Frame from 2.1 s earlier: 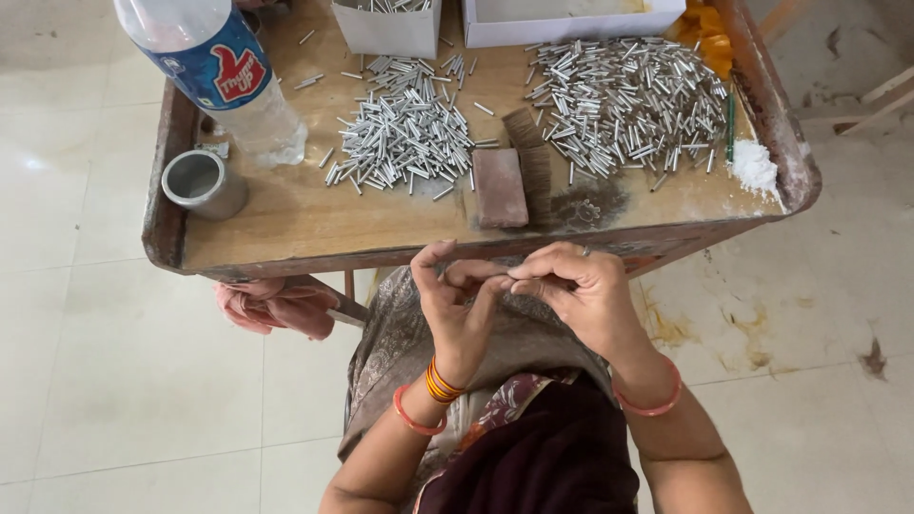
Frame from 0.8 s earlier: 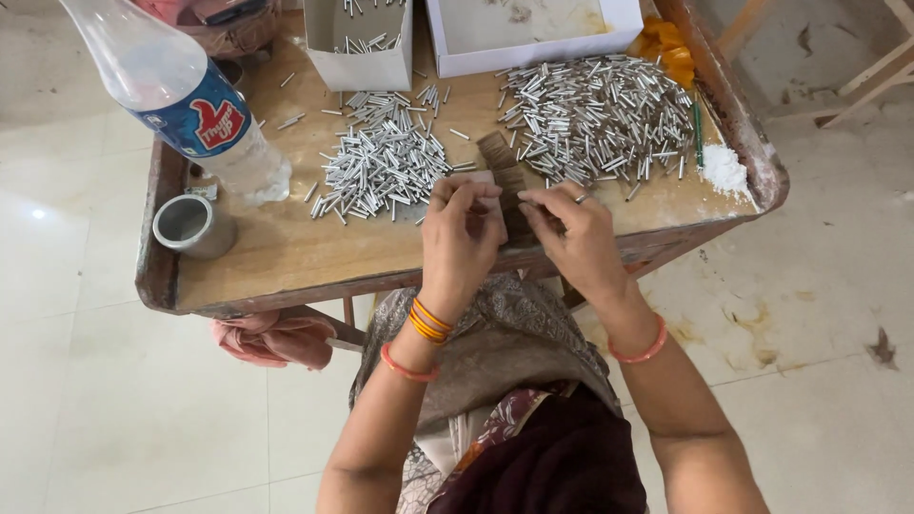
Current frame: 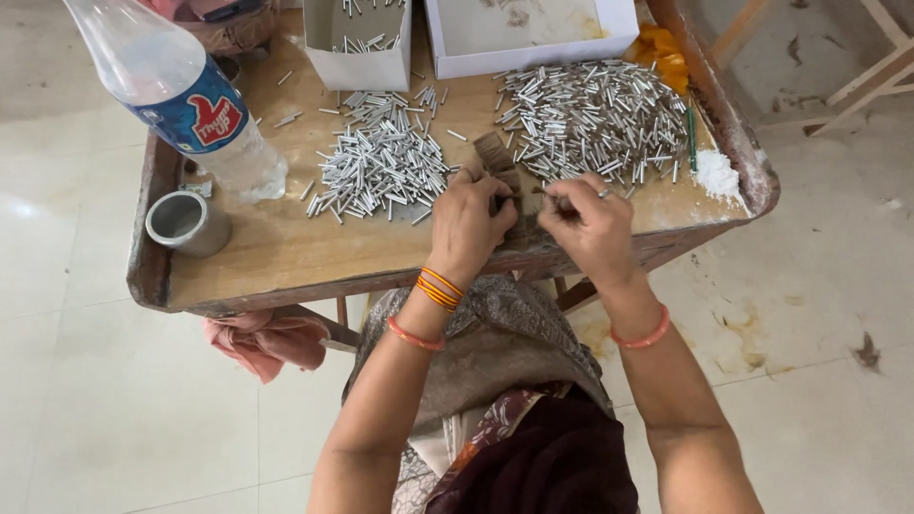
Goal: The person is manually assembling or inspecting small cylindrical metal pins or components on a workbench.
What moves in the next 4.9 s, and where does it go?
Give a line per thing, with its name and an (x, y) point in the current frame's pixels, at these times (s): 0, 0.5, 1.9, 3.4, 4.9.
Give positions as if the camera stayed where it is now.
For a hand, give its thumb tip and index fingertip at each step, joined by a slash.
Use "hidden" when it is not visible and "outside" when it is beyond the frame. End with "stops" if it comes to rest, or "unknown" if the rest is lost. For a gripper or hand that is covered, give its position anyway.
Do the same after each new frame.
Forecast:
small silver metal tube: hidden hidden (485, 241) (496, 290) hidden
left hand: (509, 208)/(504, 194) (511, 259)/(496, 213) (471, 248)/(470, 238) (485, 293)/(434, 263) (510, 209)/(511, 182)
right hand: (548, 203)/(551, 197) (561, 249)/(563, 232) (543, 256)/(540, 252) (502, 301)/(502, 286) (528, 203)/(524, 185)

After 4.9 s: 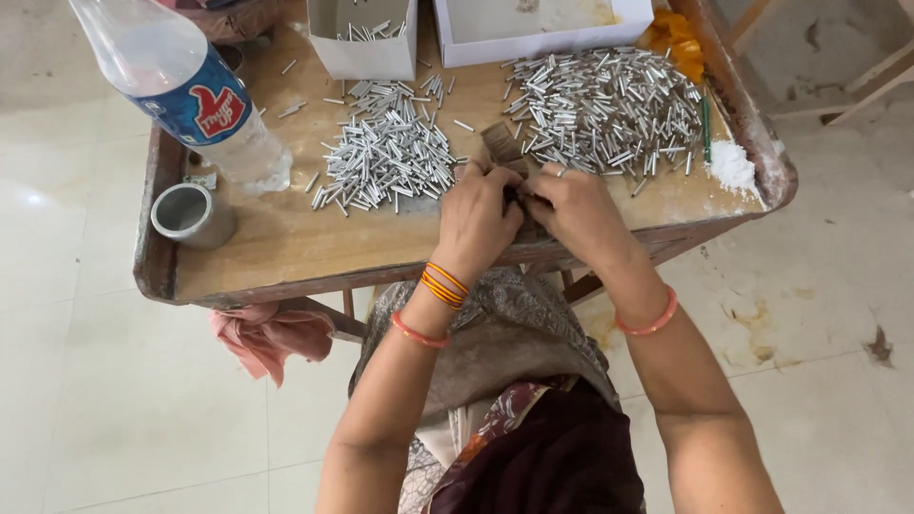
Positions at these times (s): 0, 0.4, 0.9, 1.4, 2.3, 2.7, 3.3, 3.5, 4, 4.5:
small silver metal tube: hidden hidden hidden hidden hidden (504, 264) (511, 281) (507, 285) (500, 290) (492, 283)
left hand: (512, 205)/(514, 178) (515, 211)/(510, 196) (517, 256)/(497, 194) (527, 278)/(498, 233) (434, 205)/(427, 201) (495, 273)/(495, 257) (502, 287)/(452, 255) (492, 284)/(452, 267) (489, 286)/(447, 265) (478, 288)/(428, 258)
right hand: (530, 200)/(526, 182) (528, 211)/(532, 198) (557, 255)/(560, 230) (536, 285)/(541, 276) (554, 220)/(553, 215) (537, 266)/(532, 262) (522, 281)/(524, 273) (522, 285)/(525, 274) (509, 297)/(504, 268) (502, 305)/(503, 263)

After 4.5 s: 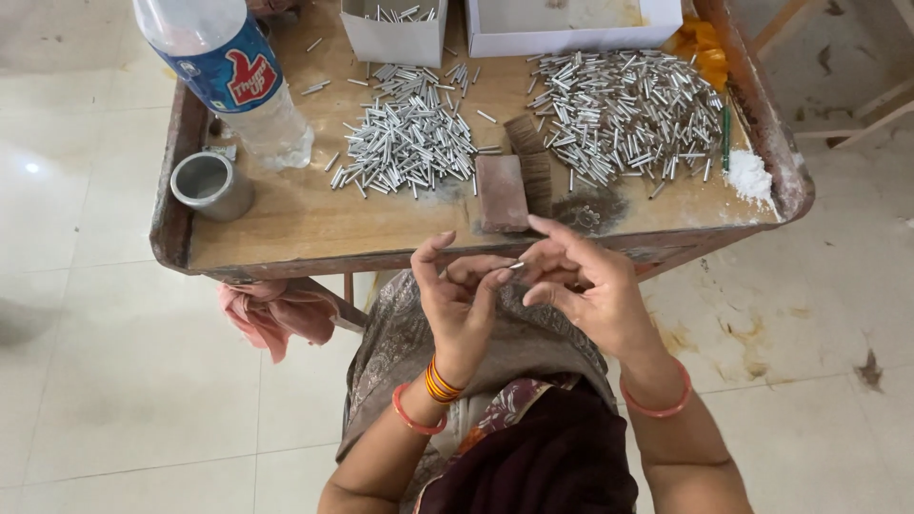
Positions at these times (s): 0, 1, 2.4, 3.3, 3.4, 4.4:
small silver metal tube: (516, 266) (493, 258) (514, 280) hidden hidden hidden
left hand: (501, 270)/(452, 236) (481, 266)/(432, 239) (501, 266)/(475, 246) (539, 219)/(521, 166) (544, 227)/(524, 167) (540, 201)/(535, 187)
right hand: (526, 288)/(531, 245) (543, 237)/(533, 247) (526, 278)/(531, 261) (599, 185)/(587, 143) (603, 185)/(596, 138) (572, 199)/(578, 191)

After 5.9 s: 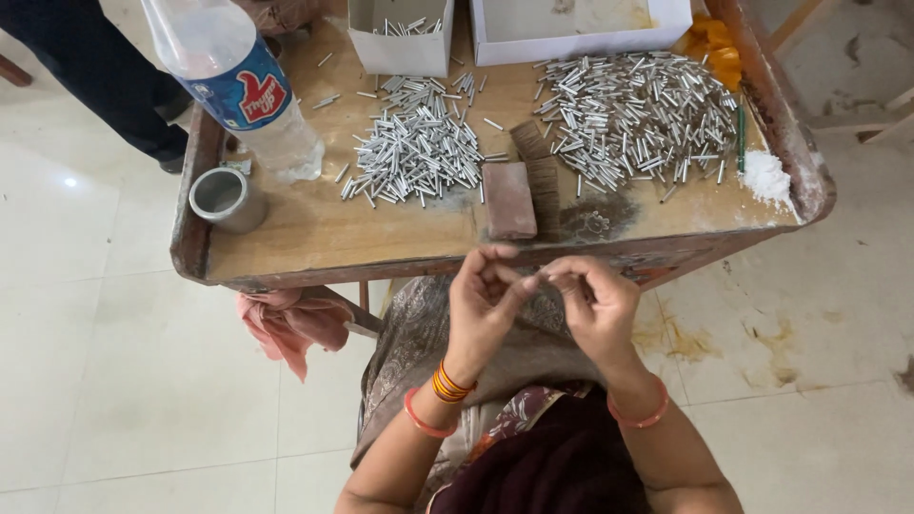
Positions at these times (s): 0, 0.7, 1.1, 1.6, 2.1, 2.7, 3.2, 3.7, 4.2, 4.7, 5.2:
small silver metal tube: hidden hidden (542, 268) (537, 272) (520, 277) (515, 280) hidden hidden hidden hidden hidden
left hand: (530, 281)/(513, 252) (461, 195)/(456, 184) (534, 273)/(513, 242) (527, 277)/(480, 252) (509, 277)/(466, 255) (509, 283)/(464, 255) (514, 282)/(478, 254) (541, 232)/(522, 172) (542, 220)/(541, 192) (547, 217)/(540, 205) (549, 249)/(536, 191)
right hand: (554, 266)/(553, 264) (582, 215)/(582, 212) (565, 262)/(560, 259) (546, 268)/(551, 265) (527, 286)/(526, 271) (530, 286)/(526, 275) (530, 291)/(528, 271) (603, 190)/(588, 153) (557, 216)/(553, 198) (557, 218)/(562, 207) (588, 251)/(588, 226)

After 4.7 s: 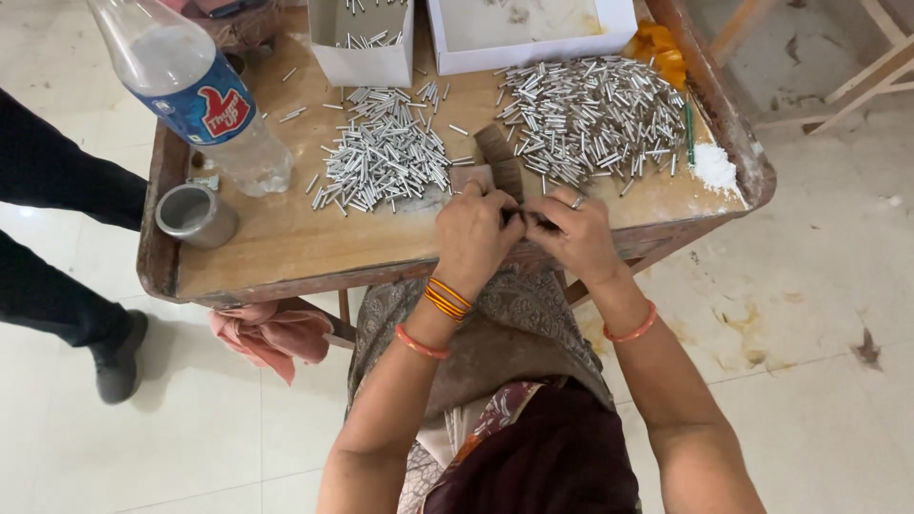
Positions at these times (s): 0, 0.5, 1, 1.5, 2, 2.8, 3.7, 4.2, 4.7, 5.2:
small silver metal tube: hidden hidden hidden hidden hidden (512, 274) (493, 283) (497, 287) hidden hidden
left hand: (518, 216)/(510, 206) (520, 247)/(503, 191) (527, 269)/(497, 222) (505, 275)/(494, 250) (409, 198)/(399, 190) (504, 280)/(465, 242) (480, 281)/(439, 262) (488, 290)/(437, 257) (496, 249)/(458, 208) (495, 222)/(496, 194)
right hand: (527, 218)/(530, 207) (559, 248)/(558, 224) (539, 277)/(545, 271) (518, 286)/(522, 272) (562, 208)/(561, 208) (530, 269)/(528, 266) (503, 294)/(498, 255) (507, 299)/(499, 278) (545, 216)/(552, 188) (530, 220)/(529, 202)

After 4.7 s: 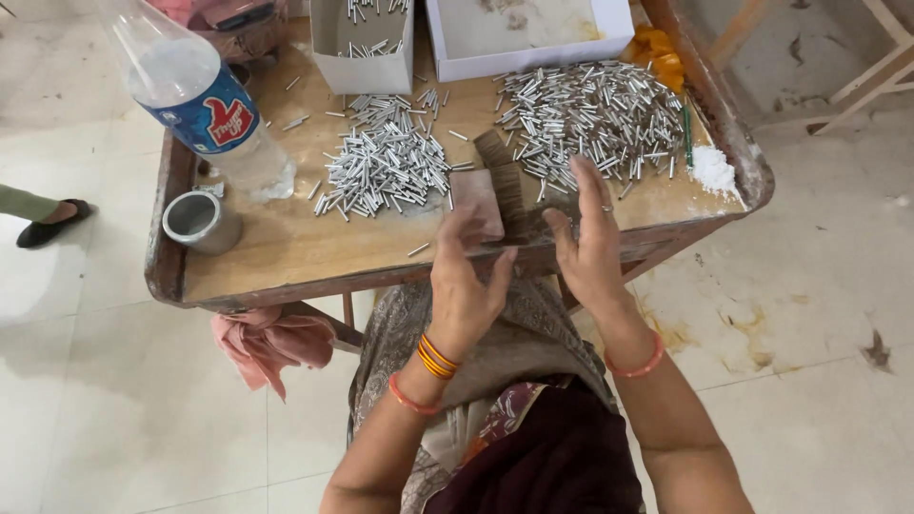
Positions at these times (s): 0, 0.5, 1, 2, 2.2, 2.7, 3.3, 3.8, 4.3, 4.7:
small silver metal tube: (418, 250) (418, 250) (418, 250) (418, 250) (418, 250) (418, 250) (506, 263) (504, 269) (491, 273) (494, 274)
tuft of brown bristles: hidden hidden (525, 215) (540, 260) (540, 256) (528, 262) (520, 266) (521, 269) (503, 274) (507, 276)
left hand: (500, 248)/(461, 207) (499, 221)/(500, 193) (517, 219)/(511, 203) (533, 274)/(507, 225) (526, 261)/(496, 222) (493, 270)/(477, 247) (504, 274)/(498, 257) (504, 279)/(452, 244) (490, 279)/(448, 257) (491, 283)/(442, 255)
right hand: (549, 214)/(555, 186) (534, 218)/(533, 200) (524, 227)/(527, 209) (546, 264)/(547, 249) (537, 270)/(542, 260) (549, 249)/(547, 248) (532, 266)/(530, 263) (522, 270)/(522, 267) (505, 284)/(504, 261) (506, 286)/(506, 273)

